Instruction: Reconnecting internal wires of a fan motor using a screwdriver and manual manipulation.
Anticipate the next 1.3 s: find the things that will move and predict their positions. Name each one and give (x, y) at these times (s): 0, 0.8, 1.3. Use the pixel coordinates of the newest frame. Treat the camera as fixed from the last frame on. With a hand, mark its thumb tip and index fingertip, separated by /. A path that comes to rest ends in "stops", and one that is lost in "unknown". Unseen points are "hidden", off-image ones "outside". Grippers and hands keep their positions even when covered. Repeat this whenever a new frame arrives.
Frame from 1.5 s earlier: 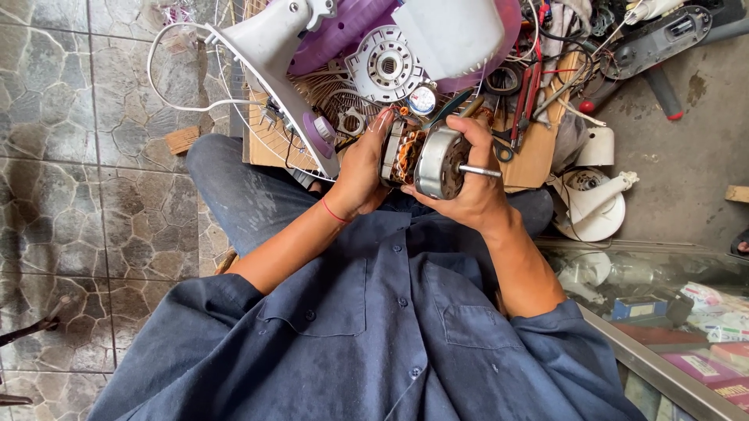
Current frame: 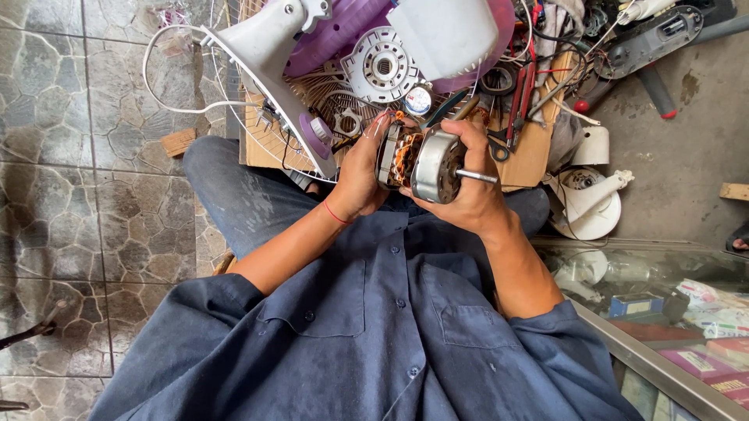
left hand: (382, 118)/(408, 114) (375, 112)/(389, 109) (375, 114)/(395, 111)
right hand: (404, 187)/(447, 126) (471, 155)/(473, 153) (473, 147)/(481, 163)

